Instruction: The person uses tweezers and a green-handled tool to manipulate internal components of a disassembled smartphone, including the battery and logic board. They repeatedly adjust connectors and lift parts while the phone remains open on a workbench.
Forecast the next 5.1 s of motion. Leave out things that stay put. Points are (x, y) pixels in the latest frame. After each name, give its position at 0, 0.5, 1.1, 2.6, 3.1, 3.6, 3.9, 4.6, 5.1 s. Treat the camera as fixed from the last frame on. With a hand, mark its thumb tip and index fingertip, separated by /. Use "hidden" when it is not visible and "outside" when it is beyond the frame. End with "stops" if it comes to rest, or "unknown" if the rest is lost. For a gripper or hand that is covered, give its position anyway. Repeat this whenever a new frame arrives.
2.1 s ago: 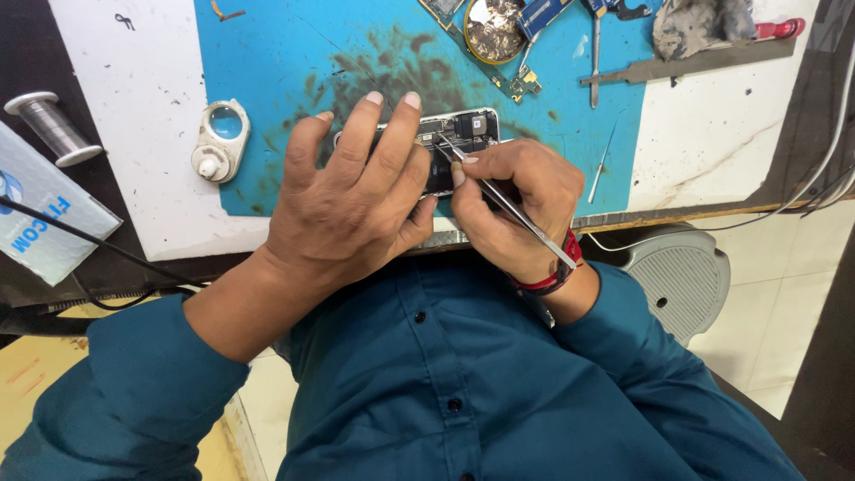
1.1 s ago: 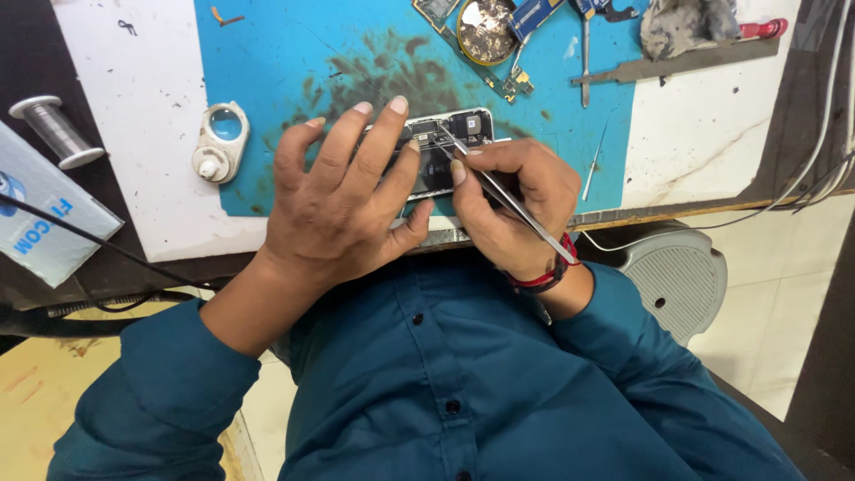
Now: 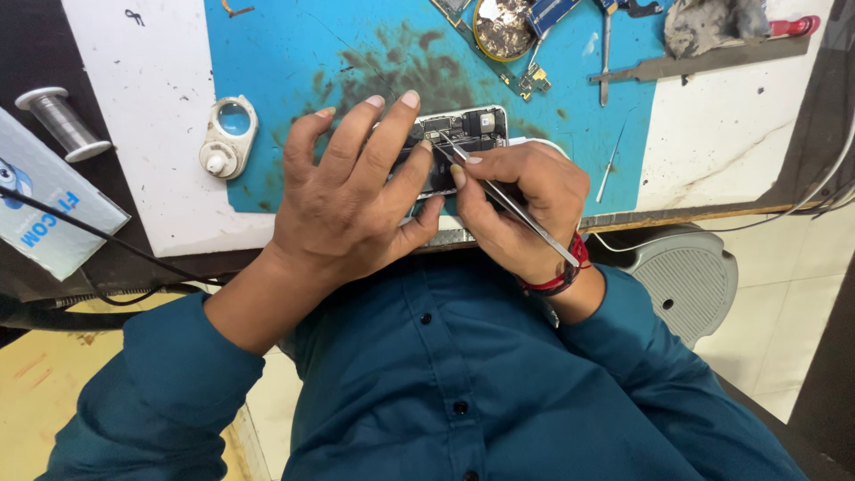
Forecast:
opened white smartphone: (427, 154) (429, 158) (428, 171) (399, 190) (402, 88) (402, 88) (402, 88) (402, 88) (446, 103)
metal tweezers: (512, 202) (527, 201) (532, 217) (472, 239) (496, 223) (451, 108) (561, 51) outside hidden
left hand: (428, 192)/(413, 153) (428, 193)/(422, 146) (443, 200)/(441, 135) (406, 201)/(408, 122) (384, 182)/(383, 160) (355, 141)/(342, 140) (352, 111)/(324, 128) (379, 133)/(319, 33) (294, 118)/(209, 45)
right hand: (459, 172)/(473, 162) (483, 168)/(500, 160) (494, 172)/(511, 164) (426, 183)/(467, 122) (429, 159)/(406, 142) (459, 77)/(431, 77) (491, 38)/(457, 53) outside/(474, 14) (425, 142)/(469, 30)

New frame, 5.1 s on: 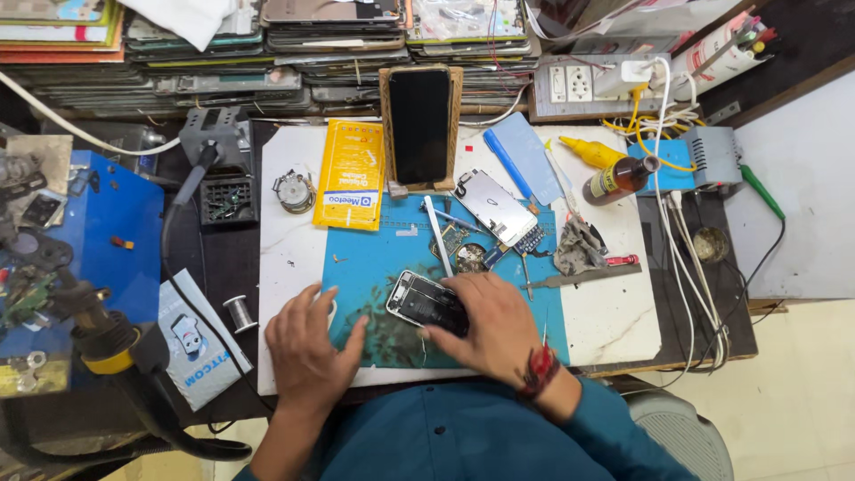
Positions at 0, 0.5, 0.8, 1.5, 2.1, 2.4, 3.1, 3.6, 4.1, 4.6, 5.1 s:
opened white smartphone: (430, 306) (427, 313) (419, 315) (397, 319) (412, 310) (413, 318) (413, 318) (413, 318) (413, 318) (414, 314) (406, 300)
green-handled soldering iron: (763, 192) (763, 192) (763, 192) (763, 192) (763, 192) (763, 192) hidden hidden (476, 307) (449, 287) (469, 310)
white magnifying loupe: (304, 308) (304, 308) (304, 308) (304, 308) (304, 308) (304, 308) (304, 308) (304, 308) (304, 308) (341, 305) (334, 305)
left hand: (363, 321)/(331, 289) (349, 315)/(325, 288) (347, 313)/(328, 285) (337, 313)/(314, 283) (247, 316)/(219, 304) (358, 351)/(342, 326) (409, 350)/(399, 325) (334, 313)/(296, 284) (333, 318)/(311, 296) (331, 325)/(308, 304) (335, 318)/(310, 293)
right hand: (429, 328)/(446, 278) (441, 350)/(457, 308) (414, 340)/(431, 299) (406, 331)/(420, 298) (450, 332)/(456, 316) (704, 223)/(689, 225) (811, 197)/(787, 202) outside/(836, 267) (463, 365)/(481, 324) (432, 354)/(450, 303) (477, 320)/(477, 310)

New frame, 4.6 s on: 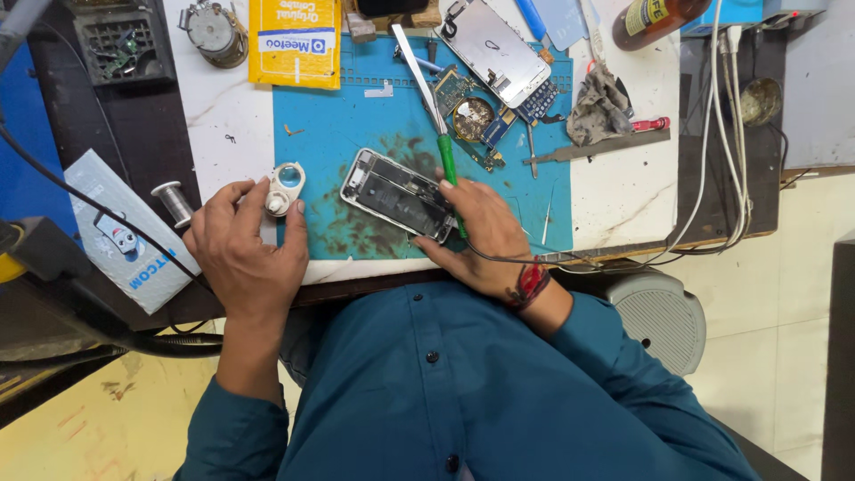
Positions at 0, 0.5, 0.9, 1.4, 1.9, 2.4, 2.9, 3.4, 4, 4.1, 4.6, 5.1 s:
opened white smartphone: (399, 196) (389, 180) stops
green-handled soldering iron: (448, 163) (475, 194) (490, 201) (481, 210) (484, 206) stops
white magnifying loupe: (283, 188) (279, 187) (290, 187) (381, 177) (387, 167) (388, 168) (391, 169) (392, 172) (394, 172) stops
left hand: (298, 209)/(266, 183) (302, 201)/(267, 169) (319, 203)/(289, 172) (402, 206)/(387, 169) (409, 200)/(397, 169) (413, 200)/(397, 172) stops
right hand: (420, 242)/(443, 184) (476, 204)/(477, 193) (505, 205)/(511, 181) (459, 197)/(469, 191) (466, 203)/(478, 201) stops

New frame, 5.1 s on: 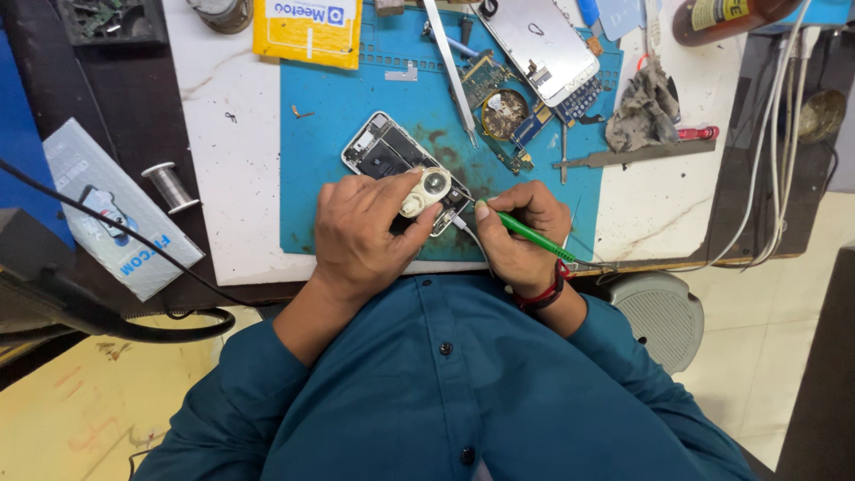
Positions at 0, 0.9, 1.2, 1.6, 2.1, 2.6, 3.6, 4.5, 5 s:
opened white smartphone: (405, 174) (405, 174) (405, 174) (405, 174) (405, 174) (405, 174) (400, 166) (361, 168) (365, 171)
green-handled soldering iron: (520, 228) (521, 229) (520, 230) (520, 229) (519, 230) (519, 229) (465, 222) (489, 264) (487, 259)
white magnifying loupe: (425, 191) (430, 191) (429, 191) (430, 192) (430, 194) (429, 192) (304, 231) stops
white charging cable: (468, 231) (468, 231) (468, 231) (468, 231) (468, 231) (468, 231) hidden (445, 224) (446, 223)
left hand: (435, 207)/(422, 173) (437, 206)/(422, 173) (436, 207)/(420, 172) (437, 207)/(422, 172) (436, 207)/(421, 172) (434, 206)/(421, 171) (361, 233)/(331, 205) (392, 192)/(403, 200) (398, 194)/(409, 201)
right hand: (484, 204)/(497, 207) (484, 203)/(496, 205) (483, 205)/(496, 207) (482, 204)/(497, 206) (482, 203)/(495, 205) (481, 204)/(496, 206) (418, 229)/(444, 177) (449, 240)/(460, 240) (449, 234)/(460, 233)

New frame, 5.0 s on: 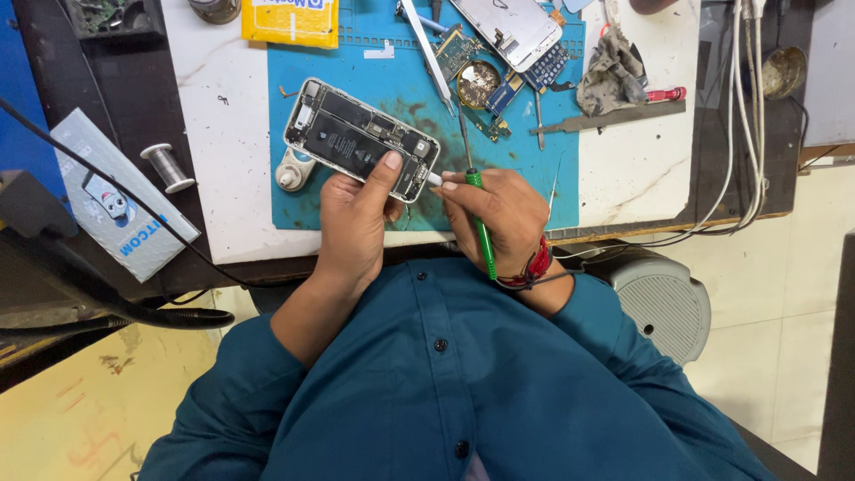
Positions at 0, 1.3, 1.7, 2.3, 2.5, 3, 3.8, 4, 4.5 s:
opened white smartphone: (362, 140) (336, 119) (344, 126) (380, 147) (388, 153) (396, 151) (391, 143) stops
green-handled soldering iron: (478, 211) (505, 181) (506, 174) (501, 173) (510, 177) (524, 184) (462, 174) (502, 175) (576, 222)
white magnifying loupe: (294, 167) (294, 167) (294, 167) (294, 167) (294, 167) (294, 167) (303, 147) stops
white charging cable: (438, 180) (431, 164) (434, 169) (445, 175) (457, 176) (467, 174) stops
left hand: (393, 158)/(403, 165) (371, 141)/(379, 145) (384, 153)/(389, 155) (401, 164)/(419, 174) (415, 188)/(432, 192) (316, 176)/(265, 139) (319, 174)/(282, 145) (318, 171)/(285, 146) (318, 169)/(283, 138)
right hand: (442, 192)/(451, 184) (449, 169)/(473, 155) (449, 173)/(470, 153) (448, 173)/(473, 132) (463, 177)/(485, 139) (476, 179)/(499, 142) (423, 192)/(437, 132) (481, 180)/(495, 131) (552, 193)/(556, 192)

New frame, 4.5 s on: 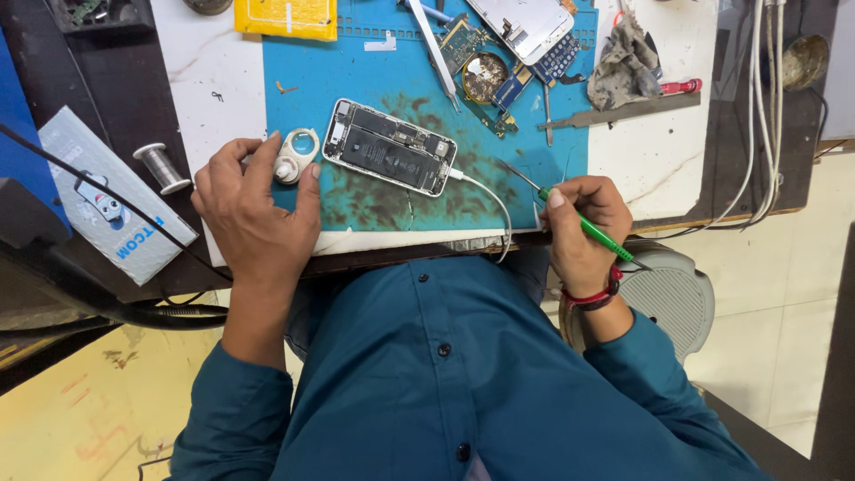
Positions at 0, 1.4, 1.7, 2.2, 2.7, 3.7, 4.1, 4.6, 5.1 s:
green-handled soldering iron: (581, 223) (589, 229) (577, 233) (580, 233) (589, 236) (542, 154) (531, 161) (528, 165) (522, 163)
white magnifying loupe: (295, 155) (293, 155) (291, 158) (293, 156) (298, 154) (409, 139) (417, 127) (416, 126) (392, 123)
left hand: (315, 171)/(277, 139) (310, 175)/(274, 142) (312, 174)/(273, 145) (313, 174)/(277, 144) (313, 174)/(279, 144) (418, 168)/(401, 127) (428, 160)/(412, 122) (430, 159)/(413, 123) unknown
right hand: (557, 193)/(561, 192) (554, 196)/(556, 197) (548, 198)/(553, 200) (549, 196)/(554, 196) (554, 195)/(557, 199) (504, 133)/(506, 126) (493, 143)/(502, 143) (486, 145)/(499, 145) (481, 145)/(495, 145)

